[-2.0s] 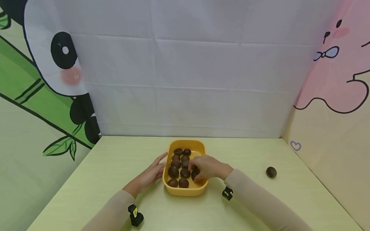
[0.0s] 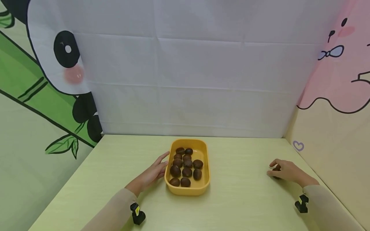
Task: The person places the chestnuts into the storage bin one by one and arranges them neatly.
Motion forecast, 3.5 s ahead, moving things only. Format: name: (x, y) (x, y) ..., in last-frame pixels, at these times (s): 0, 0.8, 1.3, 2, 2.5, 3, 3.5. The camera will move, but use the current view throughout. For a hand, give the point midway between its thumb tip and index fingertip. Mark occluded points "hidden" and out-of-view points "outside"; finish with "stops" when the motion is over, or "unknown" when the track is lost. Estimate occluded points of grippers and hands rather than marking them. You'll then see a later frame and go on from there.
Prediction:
dark brown chestnut: (276, 171) (253, 163) (225, 159) (200, 174) (198, 180) stops
right hand: (262, 170) (241, 164) (214, 162) (191, 175) (190, 181) stops

